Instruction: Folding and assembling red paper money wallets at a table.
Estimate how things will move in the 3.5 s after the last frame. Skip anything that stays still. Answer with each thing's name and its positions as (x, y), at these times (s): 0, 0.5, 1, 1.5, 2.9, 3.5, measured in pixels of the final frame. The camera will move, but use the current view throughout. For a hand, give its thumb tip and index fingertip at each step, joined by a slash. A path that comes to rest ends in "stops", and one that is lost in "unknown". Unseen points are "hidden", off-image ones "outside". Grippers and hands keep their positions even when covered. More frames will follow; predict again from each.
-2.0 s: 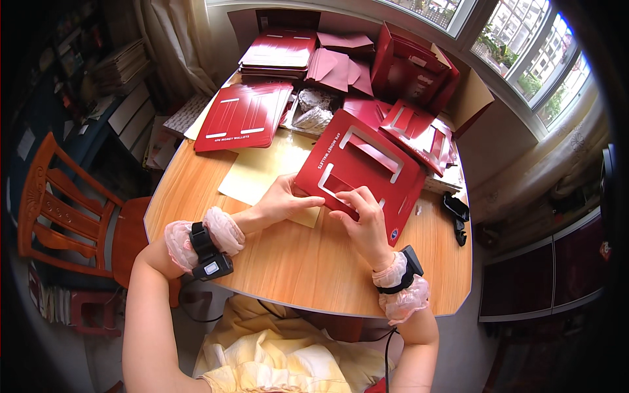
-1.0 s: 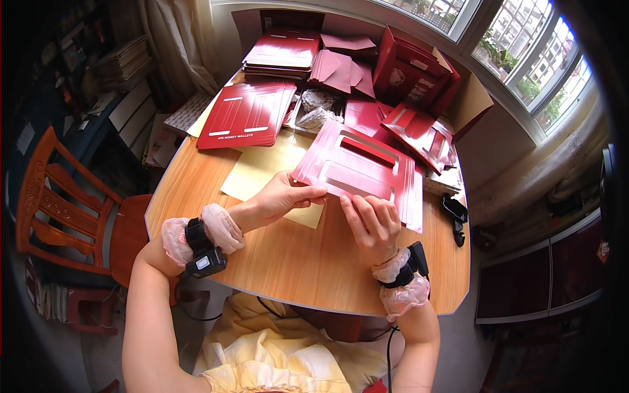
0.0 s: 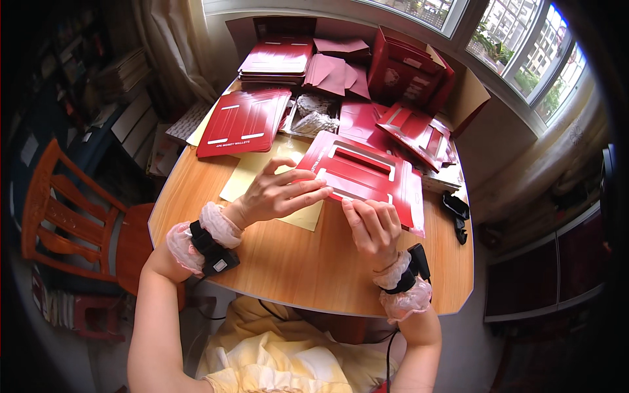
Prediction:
red cardboard money wallet package: (356, 175) (353, 172) (348, 174) (341, 169) (348, 169) (342, 172)
right hand: (354, 215)/(349, 198) (355, 212)/(351, 198) (349, 215)/(344, 199) (366, 207)/(368, 194) (365, 209)/(366, 195) (350, 214)/(350, 200)

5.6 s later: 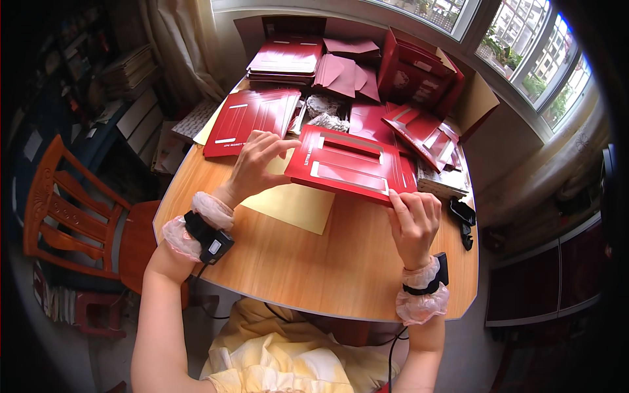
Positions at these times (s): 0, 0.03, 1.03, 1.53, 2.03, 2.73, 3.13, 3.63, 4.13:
red cardboard money wallet package: (349, 164) (346, 164) (335, 173) (323, 219) (327, 251) (340, 216) (334, 237) (335, 242) (345, 249)
left hand: (294, 174)/(296, 145) (293, 172)/(296, 145) (290, 162)/(290, 143) (289, 172)/(302, 163) (305, 203)/(315, 200) (307, 175)/(308, 155) (310, 187)/(316, 163) (313, 193)/(319, 168) (319, 200)/(327, 178)
right hand: (386, 208)/(391, 193) (386, 207)/(391, 193) (354, 224)/(359, 211) (406, 190)/(403, 188) (354, 212)/(360, 182) (384, 197)/(399, 177) (383, 198)/(389, 186) (380, 198)/(380, 190) (377, 206)/(376, 191)

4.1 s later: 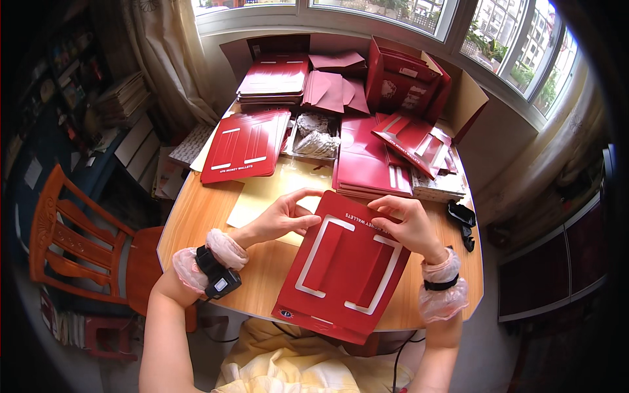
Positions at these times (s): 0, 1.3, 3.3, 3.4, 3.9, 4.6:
red cardboard money wallet package: (346, 263) (343, 257) (332, 247) (332, 247) (328, 244) (324, 246)
left hand: (317, 218)/(323, 195) (316, 212)/(321, 199) (292, 186)/(292, 187) stops
right hand: (374, 219)/(373, 204) (327, 194)/(322, 180) (383, 201)/(382, 204) (383, 202)/(382, 205) (381, 203)/(383, 203) (376, 210)/(381, 210)

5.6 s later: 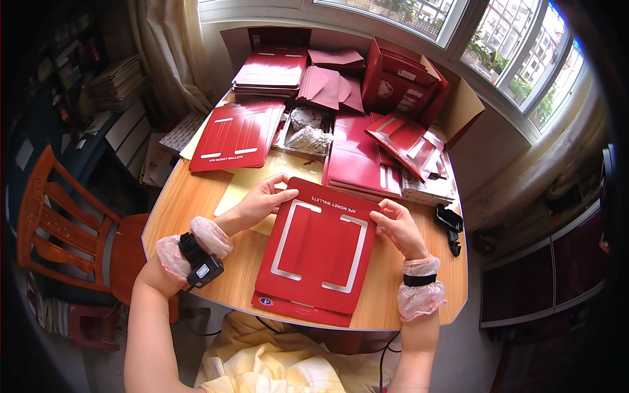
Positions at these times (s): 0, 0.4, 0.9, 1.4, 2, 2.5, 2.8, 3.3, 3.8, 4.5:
red cardboard money wallet package: (317, 248) (328, 253) (336, 254) (331, 255) (333, 258) (336, 262) (334, 262) (330, 264) (328, 265) (325, 262)
left hand: (295, 192)/(293, 190) (300, 198)/(299, 198) (310, 198)/(309, 200) (308, 198)/(311, 198) (314, 208)/(318, 199) (314, 210)/(319, 201) (315, 211)/(319, 202) (315, 212)/(317, 202) (311, 219)/(317, 204) (305, 215)/(308, 202)
right hand: (373, 209)/(376, 213) (379, 206)/(382, 213) (394, 189)/(396, 189) (318, 210)/(316, 189) (319, 214)/(319, 190) (319, 216)/(320, 194) (320, 216)/(321, 196) (319, 217)/(324, 195) (316, 220)/(322, 197) (338, 218)/(341, 192)

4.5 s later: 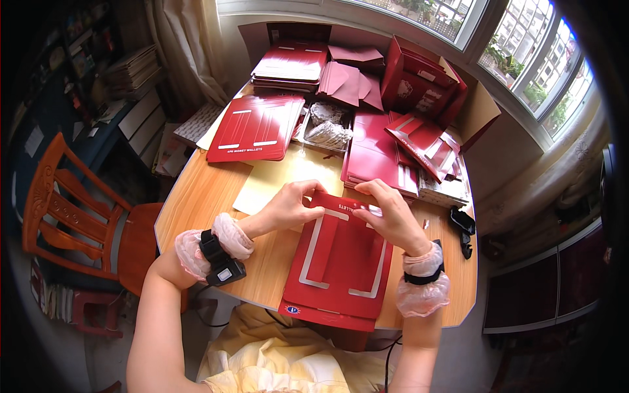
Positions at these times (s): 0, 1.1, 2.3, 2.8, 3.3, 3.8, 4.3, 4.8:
red cardboard money wallet package: (340, 257) (340, 259) (336, 262) (336, 260) (337, 257) (340, 263) (336, 271) (330, 277)
left hand: (322, 210)/(326, 198) (322, 210)/(325, 198) (314, 217)/(328, 205) (314, 216)/(327, 203) (313, 213)/(324, 202) (317, 217)/(326, 207) (318, 223)/(326, 216) (330, 216)/(325, 222)
right hand: (355, 214)/(360, 189) (372, 224)/(368, 206) (380, 224)/(381, 207) (382, 228)/(386, 214) (380, 222)/(385, 210) (374, 218)/(375, 219) (365, 225)/(367, 228) (356, 227)/(360, 231)

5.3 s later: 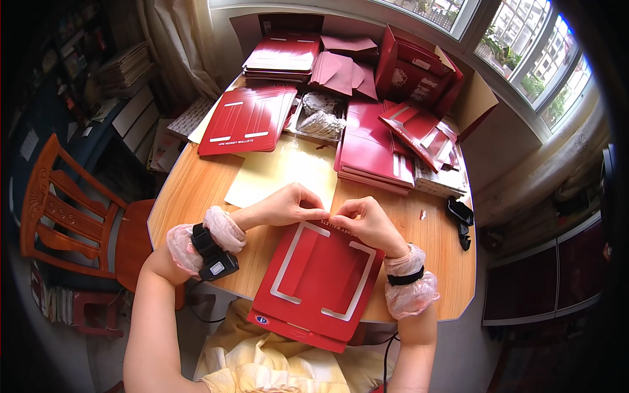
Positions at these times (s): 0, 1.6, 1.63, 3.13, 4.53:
red cardboard money wallet package: (320, 277) (312, 249) (312, 249) (336, 234) (349, 256)
left hand: (326, 215)/(324, 217) (311, 181)/(308, 191) (311, 181)/(308, 191) (304, 173)/(319, 166) (326, 209)/(331, 193)
right hand: (331, 220)/(335, 221) (371, 203)/(368, 209) (371, 203)/(368, 208) (395, 189)/(393, 191) (337, 205)/(338, 184)

